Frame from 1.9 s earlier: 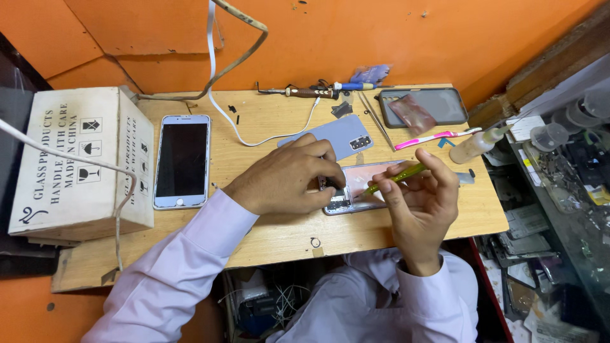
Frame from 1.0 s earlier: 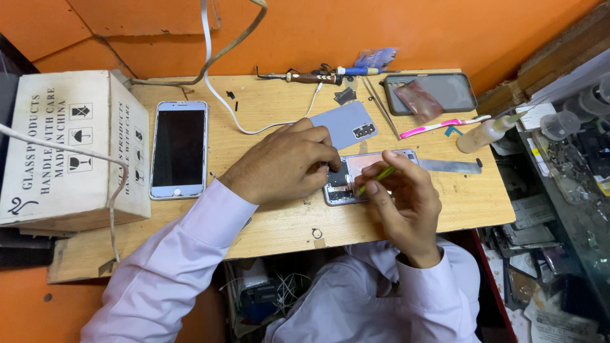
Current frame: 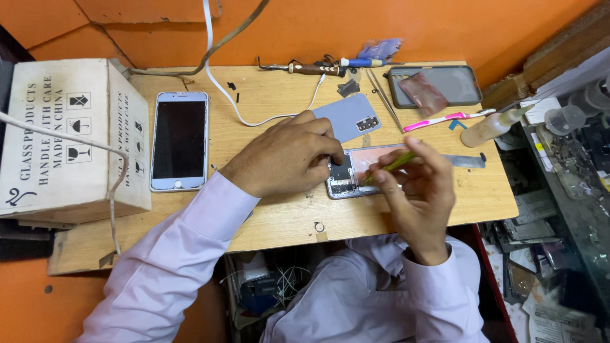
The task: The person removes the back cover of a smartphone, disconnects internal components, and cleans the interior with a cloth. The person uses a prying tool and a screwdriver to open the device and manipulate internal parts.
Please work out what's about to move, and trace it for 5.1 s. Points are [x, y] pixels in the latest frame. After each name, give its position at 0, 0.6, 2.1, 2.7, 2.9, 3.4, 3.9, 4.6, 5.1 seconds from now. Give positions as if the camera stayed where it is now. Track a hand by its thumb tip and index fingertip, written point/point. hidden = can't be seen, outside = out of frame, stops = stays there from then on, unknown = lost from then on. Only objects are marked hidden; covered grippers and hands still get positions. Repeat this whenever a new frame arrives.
green precision screwdriver: [389, 167] [383, 163] [384, 191] [381, 190] [382, 191] [389, 130] [354, 144] [344, 155] [355, 150]
left hand: [323, 164]/[335, 163] [324, 165]/[336, 163] [321, 167]/[337, 162] [322, 167]/[338, 162] [324, 167]/[338, 162] [344, 156]/[334, 153] [321, 158]/[320, 148] [324, 162]/[325, 144] [324, 161]/[322, 149]
right hand: [380, 172]/[410, 136] [386, 163]/[403, 131] [387, 195]/[385, 184] [387, 192]/[384, 185] [391, 193]/[387, 186] [392, 129]/[389, 124] [341, 163]/[375, 108] [337, 165]/[357, 129] [340, 154]/[375, 124]

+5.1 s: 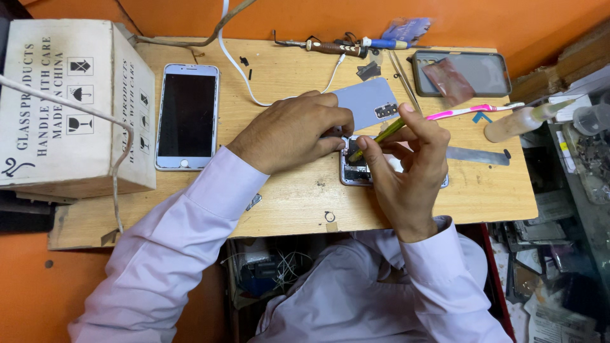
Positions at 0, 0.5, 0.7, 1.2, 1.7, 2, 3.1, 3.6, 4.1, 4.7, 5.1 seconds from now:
green precision screwdriver: [378, 138] [369, 145] [363, 145] [364, 145] [362, 144] [365, 141] [409, 122] [415, 121] [388, 127] [373, 130] [363, 121]
left hand: [343, 148]/[342, 135] [342, 149]/[341, 134] [343, 150]/[342, 134] [341, 152]/[341, 134] [341, 151]/[342, 134] [342, 152]/[343, 134] [347, 154]/[354, 144] [343, 139]/[336, 133] [332, 127]/[331, 115] [338, 146]/[340, 139] [340, 148]/[339, 137]
right hand: [361, 142]/[404, 112] [364, 152]/[387, 121] [359, 157]/[380, 126] [366, 148]/[377, 121] [366, 144]/[374, 119] [363, 143]/[373, 117] [417, 117]/[445, 90] [422, 117]/[456, 91] [383, 128]/[413, 106] [369, 131]/[384, 103] [359, 118]/[360, 93]

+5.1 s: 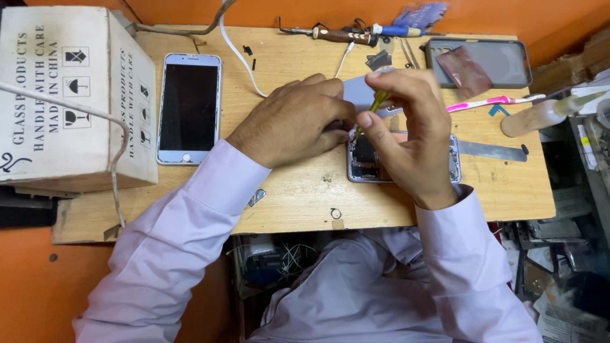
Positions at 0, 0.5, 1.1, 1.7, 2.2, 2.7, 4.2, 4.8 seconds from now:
green precision screwdriver: [372, 111] [373, 106] [381, 102] [374, 105] [376, 101] [399, 92] [376, 96] [372, 100]
right hand: [368, 108]/[369, 80] [361, 121]/[383, 77] [369, 112]/[401, 67] [366, 111]/[379, 70] [366, 104]/[377, 67] [379, 101]/[418, 57] [363, 102]/[373, 67] [377, 96]/[376, 68]

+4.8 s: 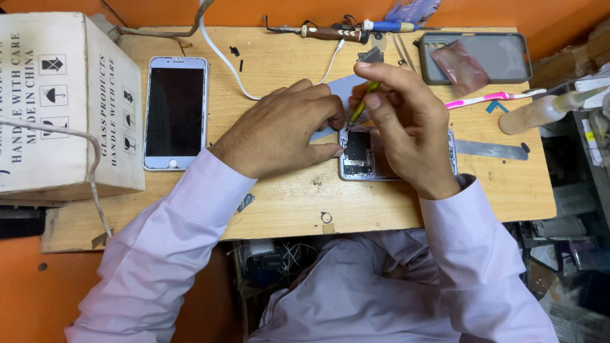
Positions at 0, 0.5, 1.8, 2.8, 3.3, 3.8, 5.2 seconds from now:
green precision screwdriver: [363, 103] [376, 95] [415, 81] [429, 78] [435, 78] [446, 78] [484, 158]
left hand: [338, 152]/[332, 128] [338, 154]/[334, 128] [348, 127]/[341, 118] [332, 110]/[331, 102] [362, 118]/[350, 112] [384, 122]/[367, 124] [385, 181]/[389, 163]
right hand: [368, 99]/[366, 70] [364, 102]/[388, 54] [400, 81]/[456, 30] [425, 77]/[468, 35] [425, 80]/[479, 32] [451, 81]/[517, 25] [475, 163]/[522, 141]

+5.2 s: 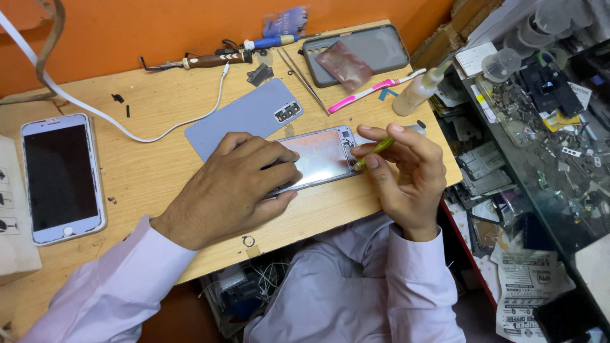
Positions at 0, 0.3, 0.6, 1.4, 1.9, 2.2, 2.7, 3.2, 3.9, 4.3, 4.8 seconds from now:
green precision screwdriver: [375, 152] [370, 153] [356, 158] [372, 145] [403, 135] [403, 132] [406, 133] [391, 136] [406, 136] [390, 130] [375, 109]
left hand: [291, 200]/[290, 181] [288, 204]/[286, 186] [326, 212]/[316, 175] [323, 183]/[333, 157] [328, 179]/[332, 158] [345, 172]/[341, 163] [347, 161]/[340, 155] [283, 103]/[269, 99] [341, 151]/[329, 144] [227, 91]/[211, 89] [288, 159]/[290, 134]
right hand: [371, 157]/[396, 129] [366, 162]/[387, 130] [361, 158]/[372, 133] [372, 147]/[390, 123] [403, 131]/[443, 100] [406, 127]/[443, 97] [410, 126]/[446, 99] [390, 130]/[424, 105] [406, 129]/[446, 106] [383, 128]/[426, 109] [364, 108]/[401, 80]

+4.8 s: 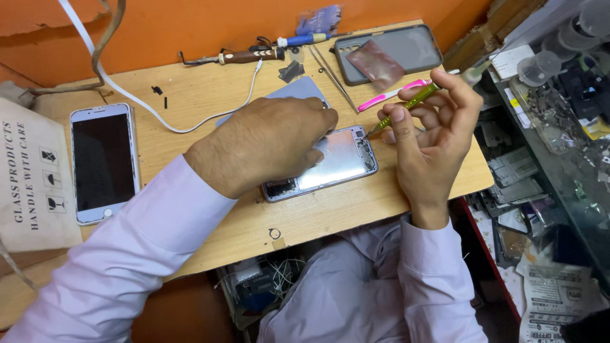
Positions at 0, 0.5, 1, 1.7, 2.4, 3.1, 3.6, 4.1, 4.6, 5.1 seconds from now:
green precision screwdriver: [405, 107] [397, 101] [379, 100] [378, 101] [357, 109] [366, 108] [415, 93] [417, 96] [407, 99] [403, 107]
left hand: [314, 154]/[317, 130] [311, 174]/[320, 130] [310, 176]/[321, 131] [343, 229]/[348, 181] [340, 219]/[350, 175] [335, 226]/[349, 180] [364, 184]/[352, 147] [359, 137]/[349, 134] [254, 104]/[251, 101] [275, 114]/[274, 106]
right hand: [394, 106]/[434, 78] [385, 102]/[425, 70] [370, 100]/[404, 69] [369, 105]/[402, 73] [357, 106]/[365, 77] [363, 110]/[380, 71] [396, 95]/[451, 56] [407, 94]/[465, 57] [396, 95]/[442, 62] [389, 107]/[438, 63]

